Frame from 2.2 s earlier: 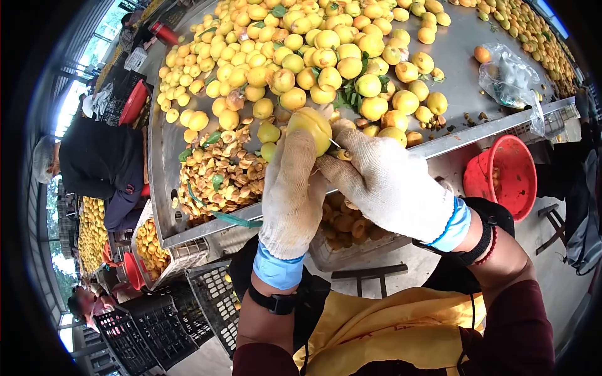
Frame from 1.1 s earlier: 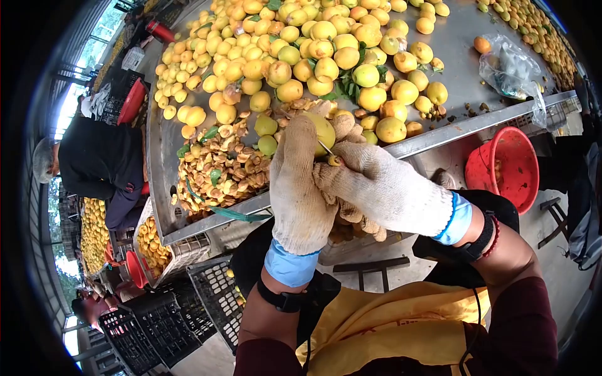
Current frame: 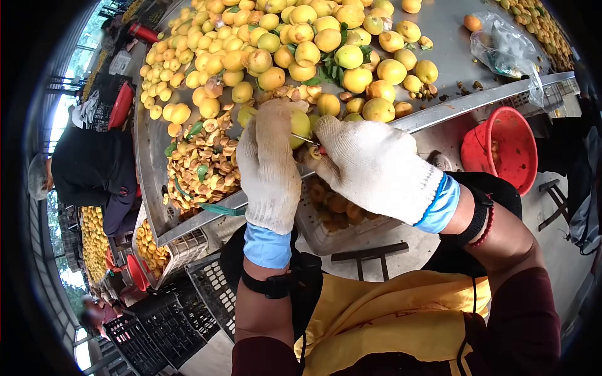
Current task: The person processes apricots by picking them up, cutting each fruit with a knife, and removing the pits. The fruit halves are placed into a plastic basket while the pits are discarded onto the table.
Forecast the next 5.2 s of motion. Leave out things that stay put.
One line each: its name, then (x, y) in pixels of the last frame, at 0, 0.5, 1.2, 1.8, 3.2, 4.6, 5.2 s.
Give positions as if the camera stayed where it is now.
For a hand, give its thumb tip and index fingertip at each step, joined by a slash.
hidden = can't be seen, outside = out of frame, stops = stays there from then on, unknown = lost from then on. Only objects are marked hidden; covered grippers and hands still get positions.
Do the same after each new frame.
red-handled curved knife: (315, 144) (312, 147) (314, 138) (311, 122) (319, 115) (335, 89) (352, 98)
yellow-green apricot: (293, 128) (287, 129) (282, 120) (278, 109) (302, 150) (304, 131) (283, 104)
left hand: (277, 110)/(290, 102) (275, 112)/(289, 110) (241, 94)/(292, 101) (245, 93)/(297, 90) (351, 167)/(293, 110) (331, 129)/(289, 84) (308, 101)/(278, 67)
right hand: (318, 154)/(330, 138) (309, 156)/(323, 139) (316, 149)/(310, 115) (313, 128)/(310, 102) (294, 148)/(298, 150) (307, 129)/(293, 100) (315, 113)/(310, 112)

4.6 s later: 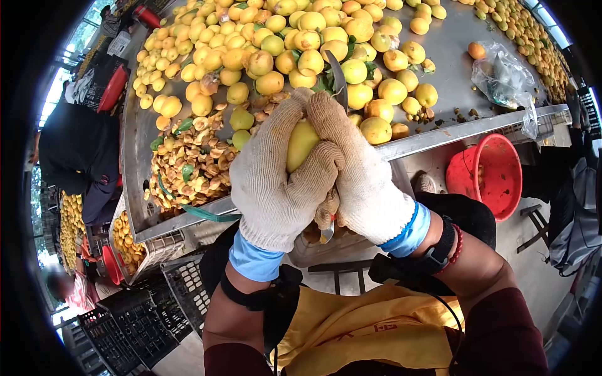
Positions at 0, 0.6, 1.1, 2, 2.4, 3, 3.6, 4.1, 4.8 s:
red-handled curved knife: (340, 105) (356, 117) (326, 135) (311, 95) (305, 100) (320, 120) (347, 138) (314, 170) (297, 159)
yellow-green apricot: (305, 146) (290, 117) (286, 130) (282, 112) (288, 119) (290, 109) (240, 131) (259, 134) (249, 133)
left hand: (335, 148)/(297, 96) (318, 118)/(290, 76) (266, 103)/(301, 109) (243, 102)/(291, 112) (258, 100)/(286, 104) (286, 114)/(281, 86) (203, 113)/(255, 112) (209, 124)/(258, 112) (269, 125)/(268, 110)
right hand: (307, 144)/(295, 111) (318, 129)/(311, 126) (287, 161)/(283, 98) (281, 96)/(270, 94) (278, 103)/(273, 118) (281, 122)/(278, 114) (308, 139)/(308, 136) (277, 194)/(315, 171) (282, 184)/(310, 169)

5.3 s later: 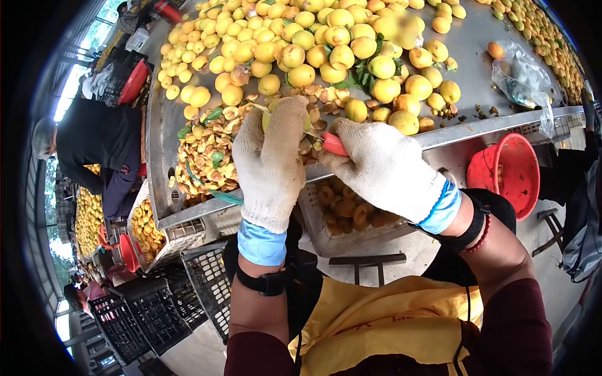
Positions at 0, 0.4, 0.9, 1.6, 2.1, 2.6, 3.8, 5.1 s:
red-handled curved knife: (325, 140) (329, 146) (384, 150) (392, 97) (378, 104) (353, 110) (357, 113) (350, 90)
yellow-green apricot: (286, 120) (300, 129) (255, 125) (339, 158) (332, 160) (327, 143) (321, 149) (350, 137)
left hand: (294, 116)/(298, 103) (298, 119)/(309, 108) (222, 110)/(283, 92) (319, 149)/(339, 134) (303, 132)/(334, 124) (307, 133)/(332, 111) (309, 131)/(329, 116) (333, 141)/(323, 107)
right hand: (327, 155)/(346, 145) (328, 157)/(349, 153) (375, 173)/(387, 171) (370, 122)/(351, 127) (357, 131)/(353, 131) (316, 142)/(313, 150) (332, 149)/(329, 143) (334, 146)/(329, 107)

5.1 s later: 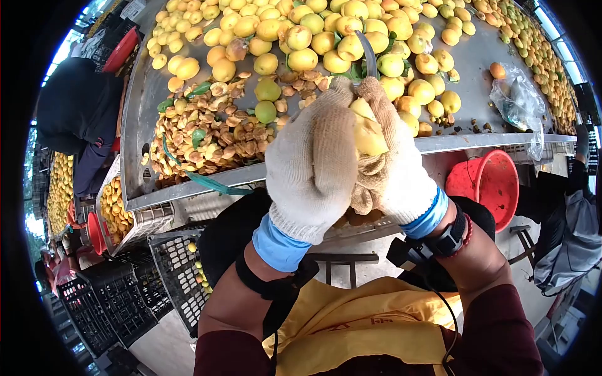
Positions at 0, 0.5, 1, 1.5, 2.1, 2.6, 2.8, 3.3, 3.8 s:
red-handled curved knife: (372, 80) (390, 81) (455, 43) (547, 65) (537, 54) (508, 38) (506, 29) (456, 14) (475, 5)
yellow-green apricot: (365, 130) (356, 133) (322, 109) (364, 125) (350, 120) (339, 109) (346, 107) (354, 146) (359, 131)
left hand: (349, 130)/(341, 92) (366, 148)/(350, 99) (324, 124)/(328, 60) (370, 148)/(366, 75) (364, 134)/(346, 64) (354, 110)/(326, 67) (358, 110)/(333, 60) (355, 119)/(358, 91) (329, 101)/(362, 90)
right hand: (347, 137)/(340, 94) (372, 104)/(347, 97) (457, 41)/(407, 31) (531, 24)/(505, 59) (521, 14)/(488, 30) (500, 13)/(477, 14) (503, 25)/(465, 11) (368, 81)/(384, 18) (452, 6)/(416, 21)

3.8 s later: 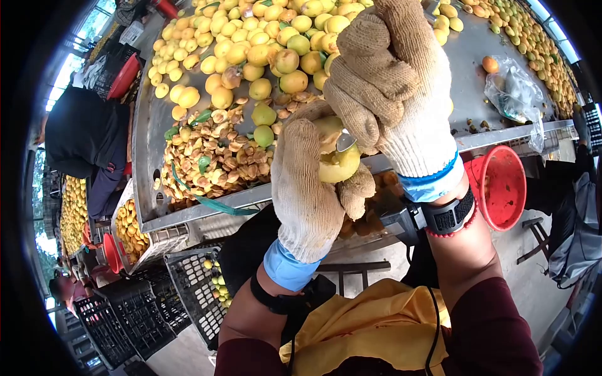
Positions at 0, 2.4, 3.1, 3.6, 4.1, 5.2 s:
red-handled curved knife: (428, 9) (388, 37) (439, 54) (398, 74) (414, 27) (363, 149)
yellow-green apricot: (337, 155) (333, 167) (362, 168) (352, 171) (347, 169) (348, 180)
left hand: (304, 132)/(337, 115) (331, 136)/(329, 118) (368, 153)/(353, 125) (328, 147)/(347, 133) (314, 120)/(346, 126) (328, 133)/(357, 141)
right hand: (406, 17)/(369, 43) (362, 22)/(344, 38) (410, 26)/(382, 35) (350, 85)/(330, 67) (401, 21)/(390, 65) (342, 175)/(349, 141)

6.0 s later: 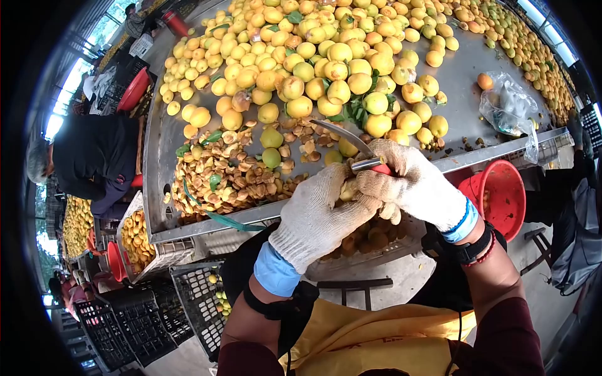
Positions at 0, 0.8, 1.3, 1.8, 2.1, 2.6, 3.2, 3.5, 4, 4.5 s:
red-handled curved knife: (374, 164) (361, 162) (388, 148) (488, 120) (502, 128) (514, 122) (475, 168) (425, 197) (394, 187) (382, 184)
yellow-green apricot: (348, 190) (347, 201) (346, 196) (381, 231) hidden hidden hidden hidden hidden hidden
yellow apricot: (408, 122) (408, 122) (408, 122) (408, 122) (408, 122) (414, 122) (375, 173) (351, 186) (348, 187) (340, 182)
left hand: (377, 198)/(353, 190) (365, 189)/(344, 184) (364, 205)/(349, 188) (383, 236)/(387, 210) (325, 214)/(321, 185) (432, 140)/(422, 116) (406, 200)/(399, 136) (370, 222)/(362, 153) (366, 220)/(354, 154) (349, 202)/(342, 144)
right hand: (361, 185)/(359, 176) (343, 177)/(352, 178) (378, 153)/(376, 164) (480, 114)/(460, 122) (493, 122)/(473, 129) (512, 114)/(492, 108) (476, 173)/(450, 187) (423, 212)/(405, 225) (379, 207)/(385, 205) (387, 176)/(383, 224)

